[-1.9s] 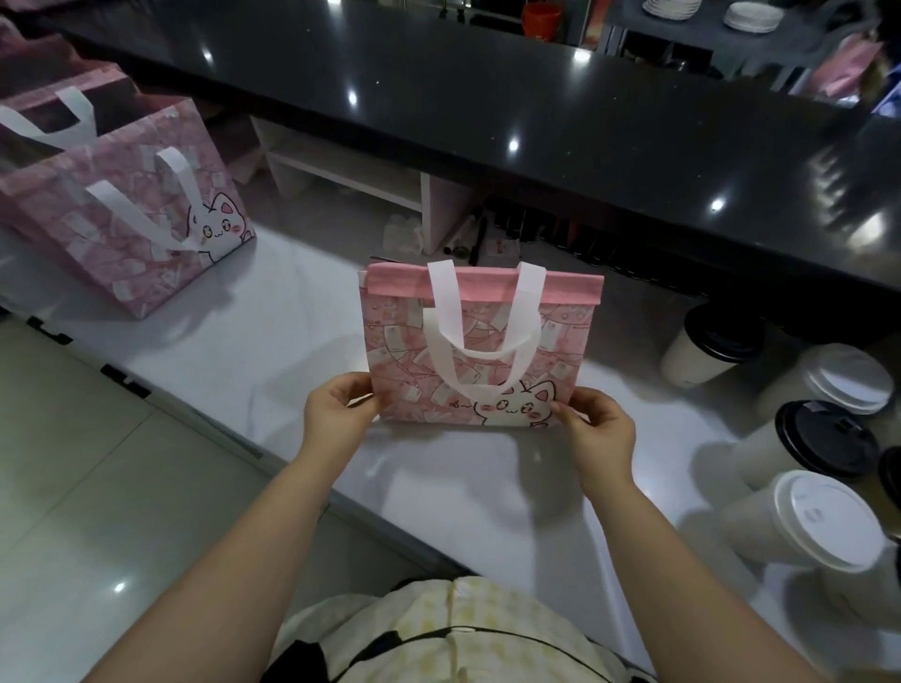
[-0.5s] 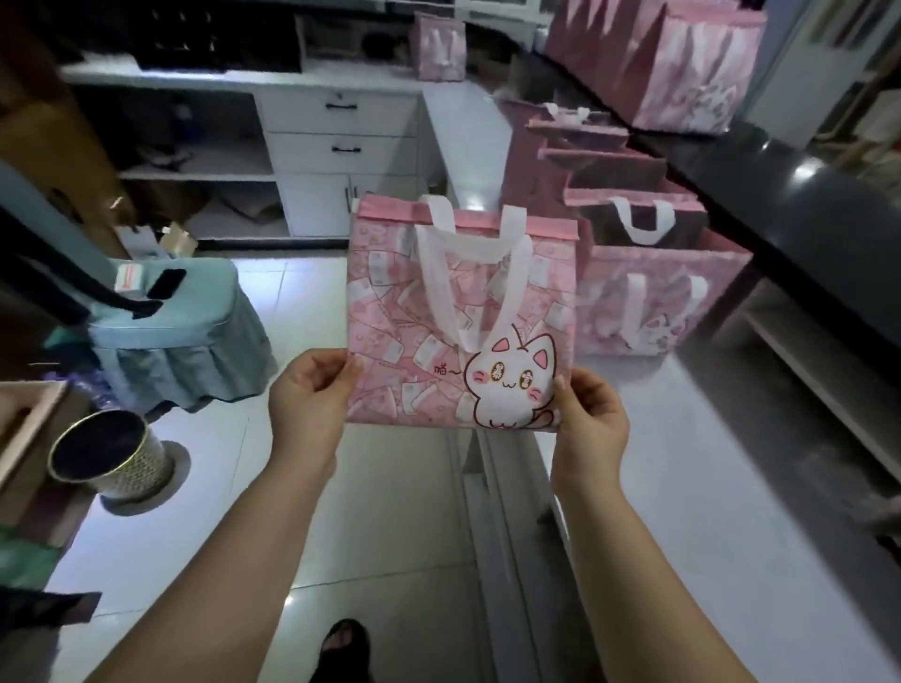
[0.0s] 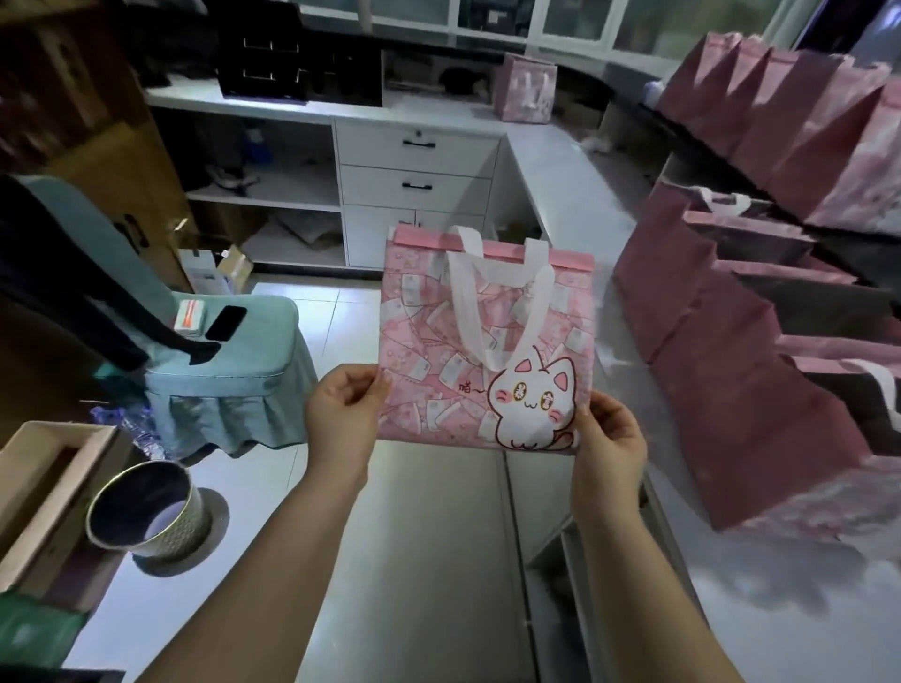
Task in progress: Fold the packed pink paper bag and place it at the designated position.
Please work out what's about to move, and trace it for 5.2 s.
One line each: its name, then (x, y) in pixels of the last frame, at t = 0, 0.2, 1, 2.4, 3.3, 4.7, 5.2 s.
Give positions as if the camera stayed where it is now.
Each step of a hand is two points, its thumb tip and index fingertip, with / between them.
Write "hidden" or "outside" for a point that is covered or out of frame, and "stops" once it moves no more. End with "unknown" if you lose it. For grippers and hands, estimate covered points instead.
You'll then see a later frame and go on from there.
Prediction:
pink cat-print bag: (486, 342) (466, 289) (444, 133) (442, 36) outside (409, 1) outside
left hand: (386, 376)/(381, 370) (385, 328)/(380, 321) (394, 168)/(389, 168) (413, 60)/(413, 56) (411, 11)/(410, 9) (397, 25)/(392, 19) (383, 26)/(382, 20)
right hand: (578, 398)/(582, 396) (551, 344)/(552, 341) (490, 175)/(490, 170) (470, 68)/(471, 61) (413, 30)/(416, 18) (417, 35)/(420, 26) (408, 31)/(408, 26)

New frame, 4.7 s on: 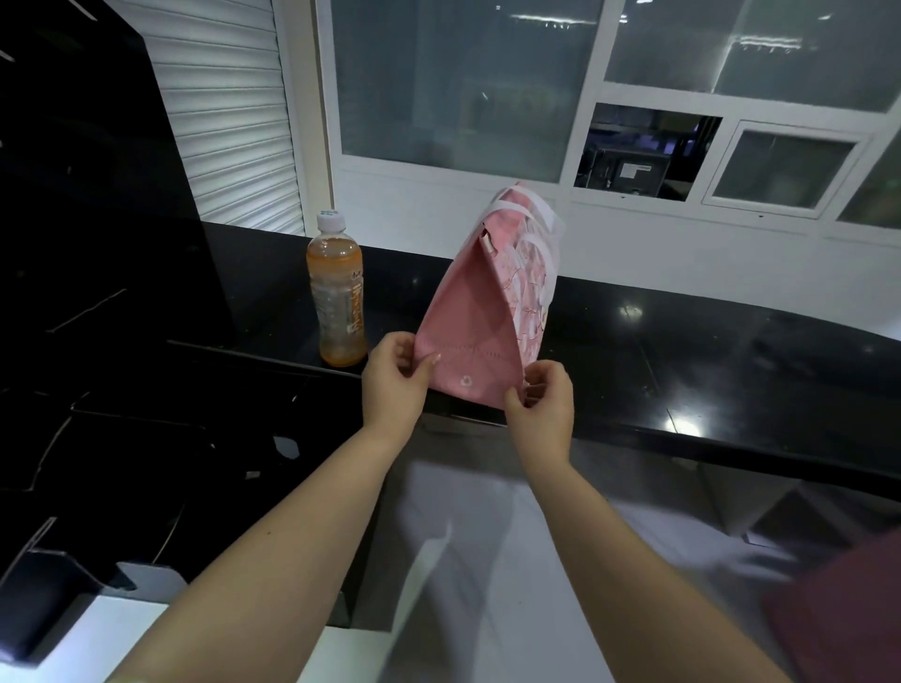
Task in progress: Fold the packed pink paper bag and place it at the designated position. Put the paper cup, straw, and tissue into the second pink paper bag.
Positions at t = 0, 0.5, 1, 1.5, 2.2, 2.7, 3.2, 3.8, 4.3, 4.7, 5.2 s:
pink cat-print bag: (490, 303) (446, 282) (461, 288) (464, 285) hidden hidden hidden hidden hidden hidden hidden
left hand: (439, 355)/(424, 344) (393, 347)/(391, 337) (429, 360)/(422, 340) (572, 385)/(574, 354) outside unknown
right hand: (509, 388)/(523, 372) (480, 361)/(480, 350) (495, 373)/(498, 358) (623, 406)/(622, 372) unknown

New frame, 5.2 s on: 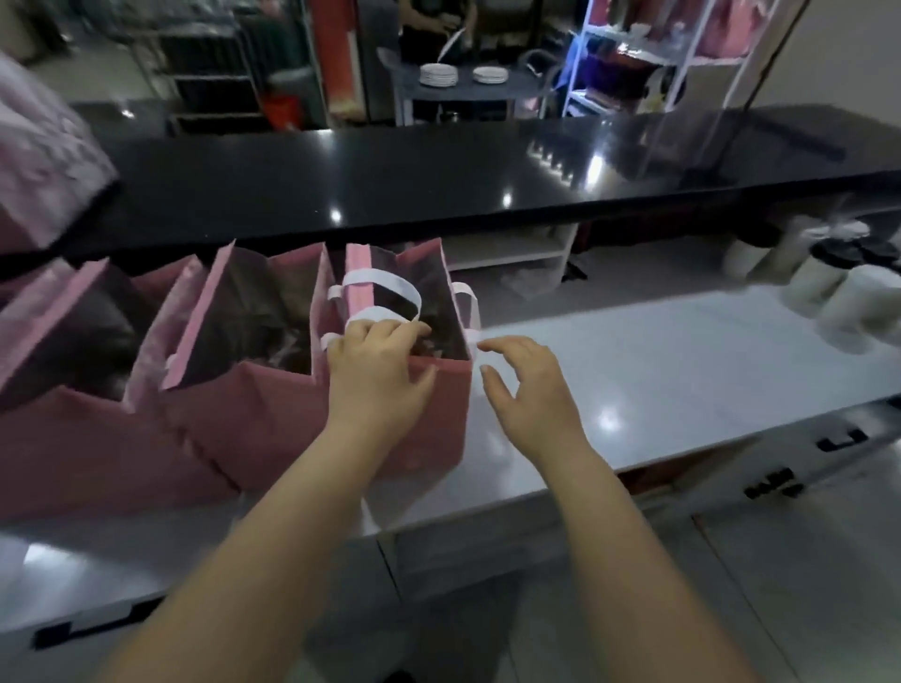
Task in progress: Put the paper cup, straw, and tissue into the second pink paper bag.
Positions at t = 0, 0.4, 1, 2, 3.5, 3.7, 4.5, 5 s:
pink cat-print bag: (408, 363) (400, 359) (548, 360) (560, 382) (805, 307) (774, 291) (735, 273) (737, 287)
left hand: (427, 365)/(424, 329) (419, 363)/(424, 362) (463, 329)/(476, 310) (474, 374)/(477, 368) (733, 299)/(745, 293) (711, 287)/(713, 280) (687, 309)/(687, 294) (700, 344)/(696, 336)
right hand: (488, 368)/(480, 346) (463, 310)/(448, 307) (558, 341)/(559, 327) (654, 412)/(654, 408) (884, 342)/(899, 332) (853, 316)/(862, 306) (781, 298)/(787, 287) (794, 315)/(809, 304)

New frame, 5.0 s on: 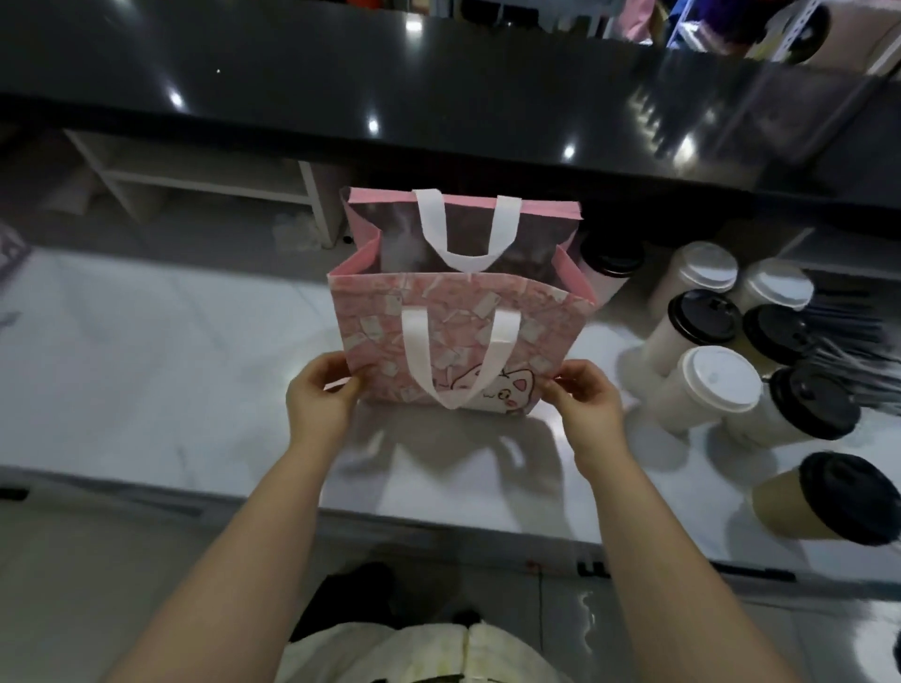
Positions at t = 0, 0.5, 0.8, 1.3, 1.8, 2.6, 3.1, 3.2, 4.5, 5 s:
pink cat-print bag: (458, 313) (454, 334) (452, 331) (452, 331) (452, 331) (452, 331) (452, 331) (452, 331) (418, 311) (418, 313)
white paper cup with white lid: (704, 389) (704, 389) (704, 389) (704, 389) (699, 376) (728, 265) (626, 154) (550, 172) (418, 305) (402, 329)
left hand: (367, 374)/(360, 361) (363, 396)/(330, 376) (408, 454)/(388, 435) (621, 461)/(618, 422) (673, 367)/(667, 331) (589, 239)/(590, 191) (408, 257)/(407, 234) (406, 264)/(403, 233) (382, 352)/(407, 188) (381, 362)/(406, 197)
right hand: (536, 383)/(546, 374) (539, 422)/(554, 414) (531, 461)/(536, 442) (661, 478)/(664, 440) (688, 393)/(718, 334) (712, 294)/(745, 202) (616, 176)/(662, 64) (536, 194)/(566, 74) (412, 335)/(419, 252) (392, 358)/(406, 289)

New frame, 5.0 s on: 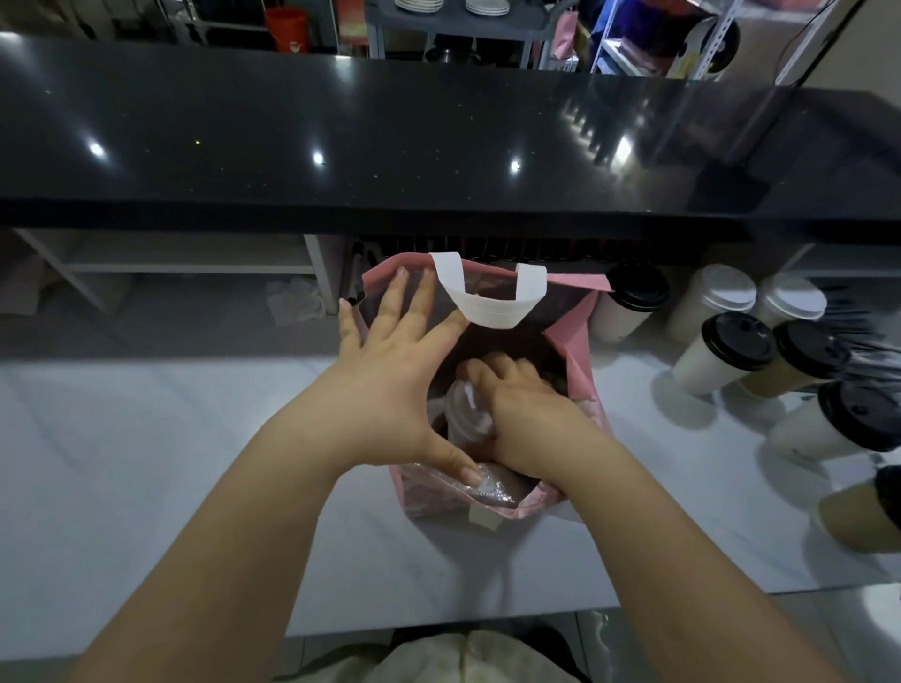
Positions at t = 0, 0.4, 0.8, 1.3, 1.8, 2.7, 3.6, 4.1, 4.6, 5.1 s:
white paper cup with white lid: (465, 414) (441, 417) (432, 412) (468, 405) stops
brown paper cup with black lid: outside outside outside outside outside outside (788, 463) (793, 260) (556, 302) (569, 333)
left hand: (481, 476)/(478, 284) (462, 493)/(475, 294) (454, 493)/(470, 308) (469, 487)/(465, 308) (484, 325)/(468, 293) outside (767, 408)/(765, 364) (638, 313)/(658, 257) (514, 409)/(525, 254) (514, 447)/(502, 256)
right hand: (458, 448)/(458, 366) (428, 446)/(414, 367) (408, 441)/(430, 354) (416, 434)/(414, 358) (532, 345)/(520, 314) outside (823, 516)/(817, 405) (819, 314)/(859, 171) (550, 351)/(544, 226) (570, 363)/(557, 274)

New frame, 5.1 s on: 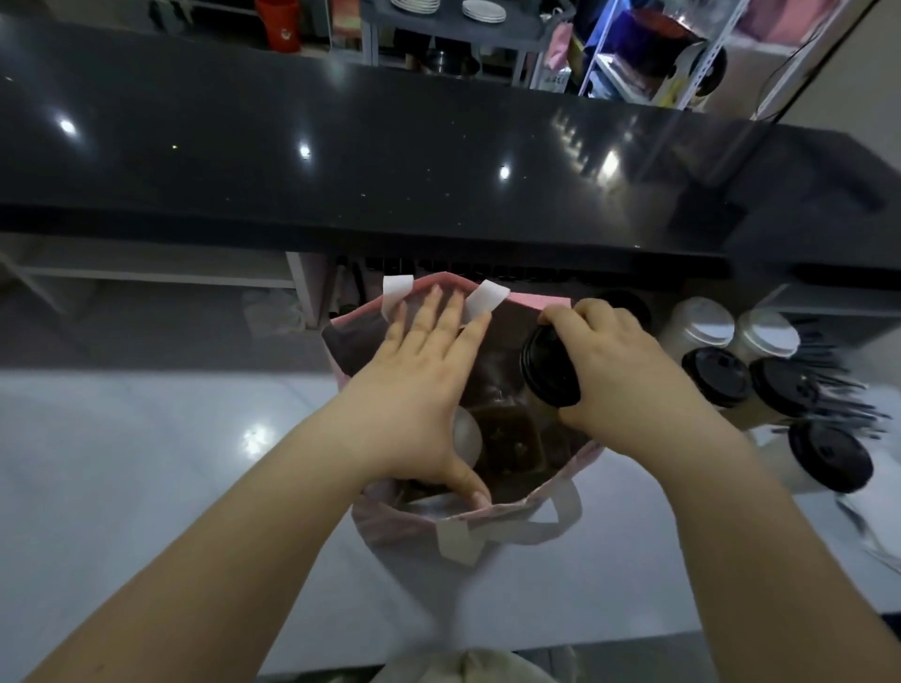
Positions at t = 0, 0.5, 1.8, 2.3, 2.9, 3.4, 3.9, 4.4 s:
brown paper cup with black lid: (552, 369) (552, 421) hidden hidden hidden hidden hidden hidden
wrapped black straw: hidden hidden hidden hidden hidden hidden (824, 394) (818, 375)
left hand: (492, 495)/(489, 296) (505, 486)/(484, 291) (514, 427)/(490, 296) (626, 354)/(611, 322) (830, 454)/(818, 430) (874, 386)/(870, 371) (842, 384)/(839, 365) (845, 353)/(848, 330)
right hand: (552, 403)/(543, 313) (567, 463)/(525, 364) (491, 452)/(490, 364) (652, 377)/(645, 336) (889, 522)/(886, 483) outside/(884, 411) (818, 391)/(813, 383) (847, 387)/(836, 375)

